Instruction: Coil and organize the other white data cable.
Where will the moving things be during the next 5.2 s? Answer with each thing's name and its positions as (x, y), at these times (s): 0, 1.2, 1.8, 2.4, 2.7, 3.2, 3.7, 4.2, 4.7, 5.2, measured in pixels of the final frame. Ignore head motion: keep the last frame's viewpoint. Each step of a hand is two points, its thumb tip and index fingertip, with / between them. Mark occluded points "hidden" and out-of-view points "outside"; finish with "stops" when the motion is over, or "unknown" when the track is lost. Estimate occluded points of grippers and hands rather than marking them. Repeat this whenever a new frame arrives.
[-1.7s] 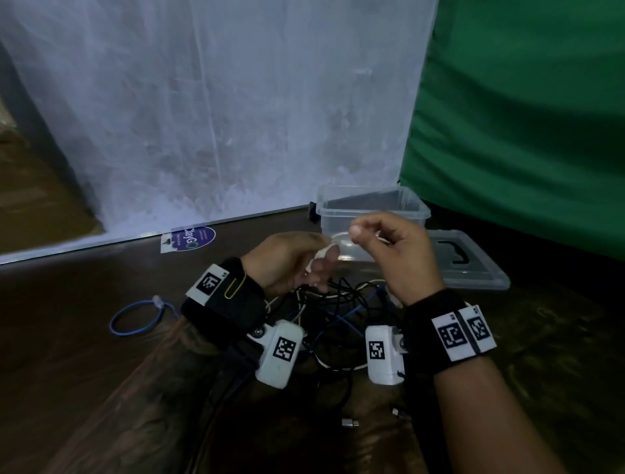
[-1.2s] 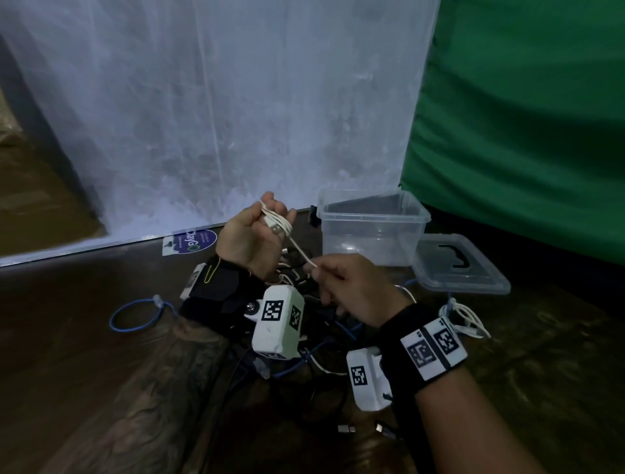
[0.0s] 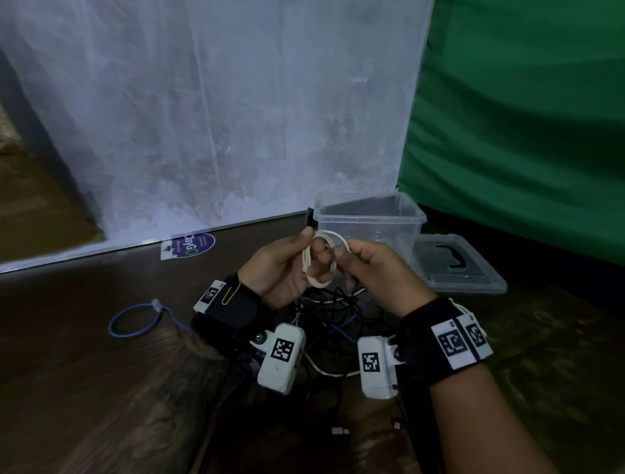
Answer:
white data cable: (321, 258) (322, 272) (328, 264) (327, 285) (317, 272) (321, 274) (331, 270) (332, 280) (326, 280) (331, 283)
left hand: (312, 231)/(326, 250) (309, 260)/(319, 268) (315, 259)/(323, 266) (320, 269)/(328, 284) (309, 260)/(319, 267) (315, 260)/(324, 260) (321, 260)/(332, 259) (325, 265)/(336, 261) (318, 264)/(328, 263) (323, 268)/(325, 287)
right hand: (334, 246)/(330, 264) (325, 264)/(329, 271) (332, 251)/(334, 262) (387, 222)/(381, 234) (344, 255)/(337, 254) (317, 259)/(322, 249) (329, 241)/(331, 254) (337, 258)/(340, 251) (333, 254)/(330, 241) (350, 246)/(348, 234)

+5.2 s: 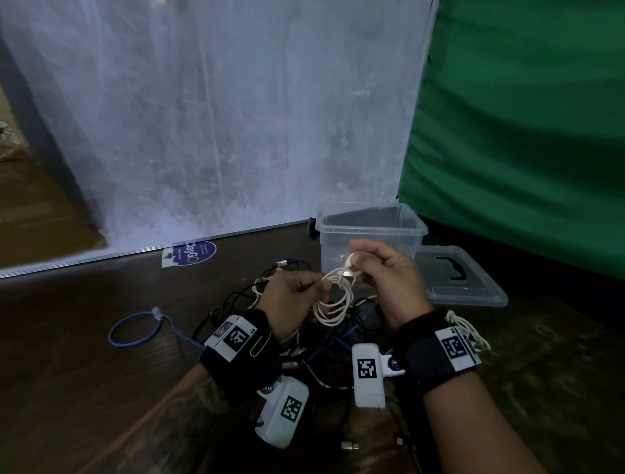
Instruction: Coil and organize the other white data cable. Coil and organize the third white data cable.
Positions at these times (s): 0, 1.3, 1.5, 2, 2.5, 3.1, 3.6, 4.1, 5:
white data cable: (334, 294) (324, 283) (323, 284) (308, 269) (301, 261) (313, 278) (445, 268) (497, 324) (496, 332)
white data cable: (330, 386) (330, 386) (330, 386) (330, 386) (330, 386) (330, 386) (330, 386) (408, 341) (380, 197)
left hand: (326, 279)/(328, 298) (317, 270)/(326, 265) (317, 269)/(326, 264) (300, 261)/(307, 256) (289, 247)/(294, 239) (304, 262)/(310, 259) (357, 272)/(358, 274) (390, 295)/(381, 296) (348, 220)/(358, 216)
right hand: (353, 257)/(352, 246) (341, 261)/(333, 261) (318, 273)/(314, 273) (326, 269)/(334, 263) (343, 261)/(339, 261) (333, 277)/(336, 273) (456, 265)/(470, 260) (501, 326)/(506, 331) (378, 185)/(376, 200)

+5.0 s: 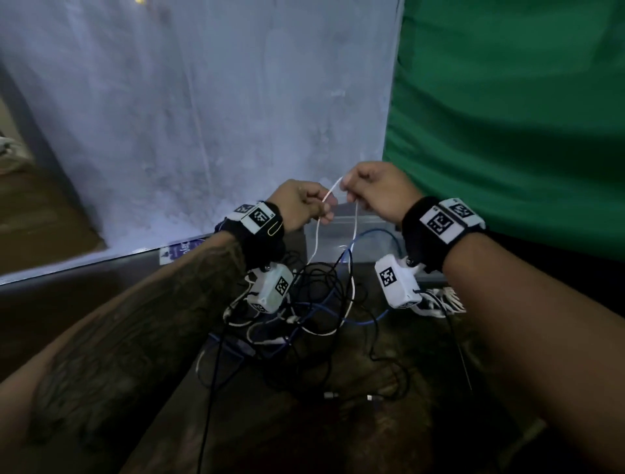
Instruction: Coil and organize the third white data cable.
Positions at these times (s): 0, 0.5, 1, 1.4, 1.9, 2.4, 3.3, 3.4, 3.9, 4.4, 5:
white data cable: (338, 186) (325, 106) (309, 121) (361, 98) (343, 150) (385, 125) (278, 267) (289, 263) (270, 254) (277, 219) (291, 242)
left hand: (323, 209)/(331, 205) (278, 186)/(282, 188) (293, 153)/(304, 151) (346, 263)/(349, 266) (299, 137)/(306, 136) (305, 229)/(309, 241) (254, 219)/(253, 230) (253, 220)/(252, 229) (259, 215)/(264, 226) (268, 223)/(276, 221) (293, 244)/(299, 252)
right hand: (345, 177)/(345, 190) (373, 121)/(370, 127) (310, 154)/(311, 176) (351, 97)/(345, 116) (318, 167)/(315, 191) (374, 120)/(364, 136) (261, 232)/(282, 260) (273, 247)/(292, 268) (270, 215)/(271, 234) (301, 225)/(299, 233) (308, 230)/(307, 240)

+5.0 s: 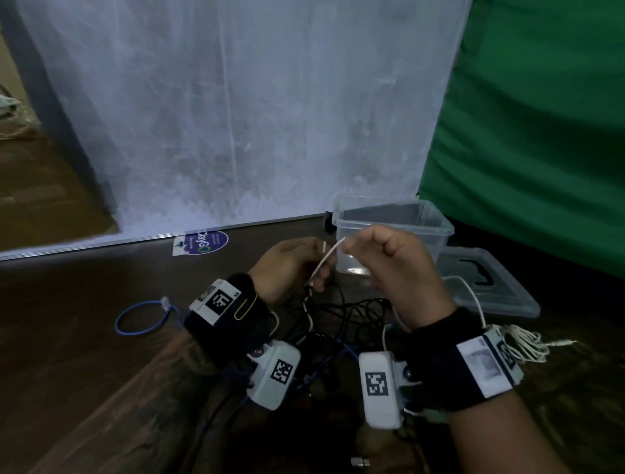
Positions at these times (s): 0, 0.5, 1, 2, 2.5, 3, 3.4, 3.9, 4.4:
white data cable: (328, 255) (313, 247) (332, 268) (320, 239) (340, 257) (308, 242) (336, 277) (310, 241) (323, 249)
left hand: (327, 256)/(333, 265) (308, 223)/(315, 215) (337, 261)/(348, 271) (319, 236)/(334, 240) (342, 247)/(357, 253) (307, 225)/(322, 225) (343, 260)/(348, 278) (301, 211)/(312, 208) (324, 238)/(335, 253)
right hand: (350, 240)/(348, 254) (322, 278)/(309, 286) (344, 249)/(348, 261) (328, 283)/(330, 291) (364, 241)/(358, 259) (313, 285)/(315, 297) (347, 261)/(363, 264) (327, 271)/(324, 287) (337, 266)/(336, 280)

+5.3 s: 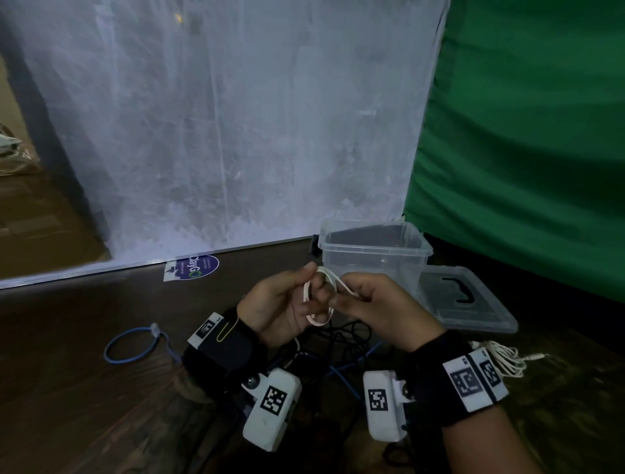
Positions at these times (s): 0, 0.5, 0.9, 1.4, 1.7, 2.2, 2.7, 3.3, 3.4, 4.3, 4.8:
white data cable: (322, 292) (331, 283) (319, 313) (327, 319) (329, 322) (327, 320) (337, 325) (340, 327) (342, 327) (333, 319) (345, 328)
left hand: (317, 264)/(322, 285) (317, 260)/(323, 284) (301, 288)/(312, 305) (315, 303)/(320, 308) (323, 299)/(331, 307) (324, 300)/(319, 300) (334, 309)/(326, 309) (332, 312)/(329, 310) (337, 311)/(331, 311) (322, 313)/(316, 309) (328, 310)/(333, 311)
right hand: (325, 295)/(326, 300) (333, 283)/(331, 288) (330, 316)/(332, 313) (336, 303)/(336, 296) (335, 306)/(331, 301) (317, 305)/(316, 298) (327, 297)/(327, 302) (334, 301)/(333, 304) (336, 303)/(337, 305) (335, 309)/(340, 301) (333, 291)/(330, 291)

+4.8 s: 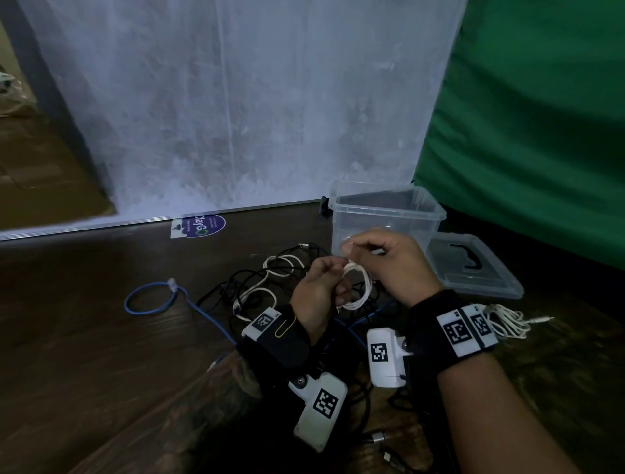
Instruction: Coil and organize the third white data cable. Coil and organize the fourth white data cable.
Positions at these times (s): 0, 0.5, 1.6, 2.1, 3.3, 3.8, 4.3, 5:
white data cable: (355, 284) (361, 271) (342, 271) (337, 259) (335, 268) (454, 274) (525, 359) hidden
black cable: hidden hidden hidden hidden hidden (320, 268) (323, 270) (347, 235)
left hand: (339, 268)/(344, 269) (347, 256)/(356, 266) (336, 258)/(350, 253) (330, 250)/(340, 251) (335, 252)/(341, 249) unknown
right hand: (345, 248)/(343, 248) (375, 222)/(374, 219) (346, 250)/(338, 265) (334, 255)/(346, 247) (353, 260)/(358, 255) (466, 269)/(477, 268) (542, 365)/(540, 356) (362, 222)/(370, 180)

